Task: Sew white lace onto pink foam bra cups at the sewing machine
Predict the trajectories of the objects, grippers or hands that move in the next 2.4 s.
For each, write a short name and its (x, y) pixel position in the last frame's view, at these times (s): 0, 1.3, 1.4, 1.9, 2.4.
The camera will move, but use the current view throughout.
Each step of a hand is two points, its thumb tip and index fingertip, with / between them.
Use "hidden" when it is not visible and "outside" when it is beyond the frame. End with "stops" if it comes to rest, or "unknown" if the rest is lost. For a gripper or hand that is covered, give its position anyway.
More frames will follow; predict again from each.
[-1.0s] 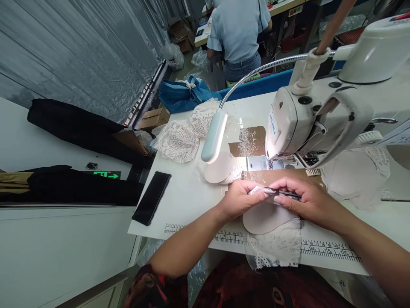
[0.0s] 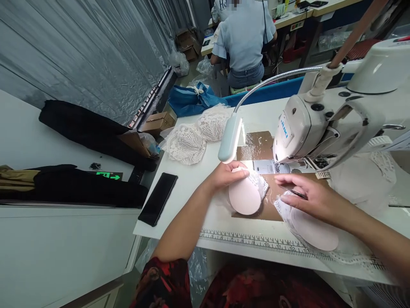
pink foam bra cup with white lace: (246, 192) (251, 212) stops
black thread snips: (297, 194) (281, 190) (282, 189) (284, 187) hidden
left hand: (251, 174)/(247, 176) (272, 195)/(269, 196) (271, 194)/(269, 197) stops
right hand: (282, 196)/(273, 181) (271, 191)/(268, 189) (272, 191)/(268, 189) (270, 187)/(268, 191) (265, 188)/(261, 181)

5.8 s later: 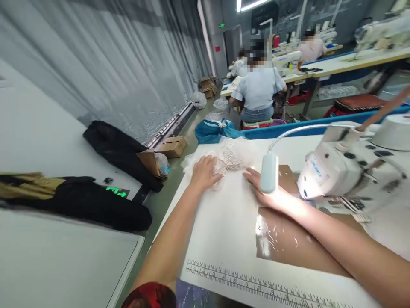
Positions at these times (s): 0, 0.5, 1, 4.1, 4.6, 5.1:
black thread snips: hidden outside outside hidden (405, 264) (405, 264)
pink foam bra cup with white lace: hidden hidden hidden (243, 225) (302, 282) (336, 273)
pink foam bra cup with white lace: hidden outside outside (236, 207) (239, 230) (221, 206)
left hand: (218, 173)/(216, 159) (390, 264)/outside (409, 246)/outside (235, 202)/(233, 209) (260, 244)/(257, 224) (301, 295)/(299, 240)
right hand: (252, 185)/(239, 175) outside/(407, 292) outside unknown

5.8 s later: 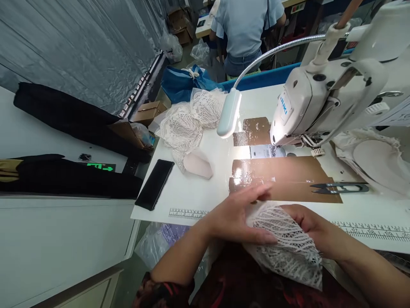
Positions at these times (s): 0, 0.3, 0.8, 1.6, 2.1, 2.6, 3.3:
pink foam bra cup with white lace: (285, 240) (275, 210) (270, 208) (269, 211) (270, 203) (250, 154) (257, 160)
left hand: (274, 247)/(276, 194) (260, 214)/(259, 208) (268, 214)/(261, 194) (273, 197)/(266, 201) (279, 188)/(268, 192) (261, 161)/(260, 168) (271, 164)/(274, 162)
right hand: (278, 244)/(277, 240) (281, 203)/(275, 184) (274, 203)/(281, 215) (270, 195)/(270, 198) (277, 189)/(279, 195) (295, 167)/(283, 170) (293, 165)/(274, 159)

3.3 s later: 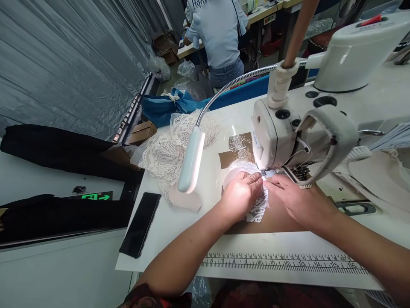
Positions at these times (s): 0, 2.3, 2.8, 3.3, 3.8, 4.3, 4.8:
pink foam bra cup with white lace: (245, 188) (214, 189) (193, 192) stops
pink foam bra cup with white lace: (184, 198) hidden (278, 245) (285, 253) (278, 248) (262, 247) (260, 233)
left hand: (263, 188)/(267, 184) (227, 211)/(223, 197) (239, 260)/(248, 245) outside/(251, 231) (244, 272)/(245, 250) (223, 223)/(238, 229) (199, 224)/(233, 224)

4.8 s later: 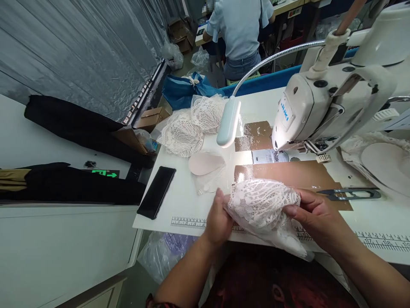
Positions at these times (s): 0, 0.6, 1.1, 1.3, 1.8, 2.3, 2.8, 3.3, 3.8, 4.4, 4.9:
pink foam bra cup with white lace: (266, 210) (270, 217) (286, 214) (270, 217) (282, 233) (271, 225) (275, 222) (227, 175) (255, 167) (258, 160) (255, 158)
left hand: (219, 187)/(246, 193) (274, 225)/(265, 218) (249, 217)/(259, 211) (272, 224)/(274, 198) (257, 238)/(255, 199) (276, 221)/(273, 215) (281, 215)/(278, 214) (218, 161)/(217, 168) (286, 182)/(276, 183) (273, 168)/(279, 163) (269, 165)/(272, 157)
right hand: (281, 208)/(277, 207) (272, 211)/(277, 224) (301, 198)/(294, 208) (282, 208)/(283, 212) (278, 222)/(284, 227) (274, 208)/(282, 220) (279, 207)/(283, 212) (309, 188)/(302, 182) (292, 178)/(282, 182) (298, 173)/(276, 165) (297, 174)/(275, 166)

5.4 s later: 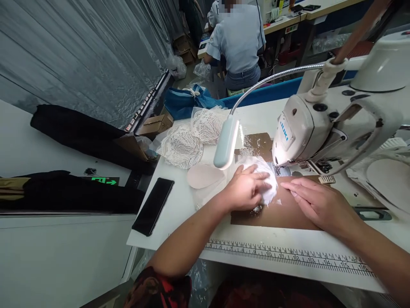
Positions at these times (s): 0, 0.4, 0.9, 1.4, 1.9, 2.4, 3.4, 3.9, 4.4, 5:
pink foam bra cup with white lace: (258, 180) (271, 209) (274, 210) (266, 198) (265, 197) (261, 194) (261, 193) (256, 182) (251, 168) (253, 168)
left hand: (259, 195)/(273, 191) (273, 201)/(277, 192) (271, 193)/(276, 179) (264, 185)/(274, 177) (274, 193)/(269, 197) (273, 202)/(284, 197) (273, 200)/(280, 190) (266, 191)/(276, 180) (267, 179)/(275, 175) (263, 177)/(267, 170)
right hand: (298, 191)/(281, 184) (295, 191)/(280, 184) (298, 187)/(283, 182) (300, 189)/(284, 183) (304, 198)/(290, 197) (310, 206)/(291, 206) (304, 203)/(289, 204) (297, 195)/(283, 191) (296, 187)/(279, 178) (295, 186)/(278, 178)

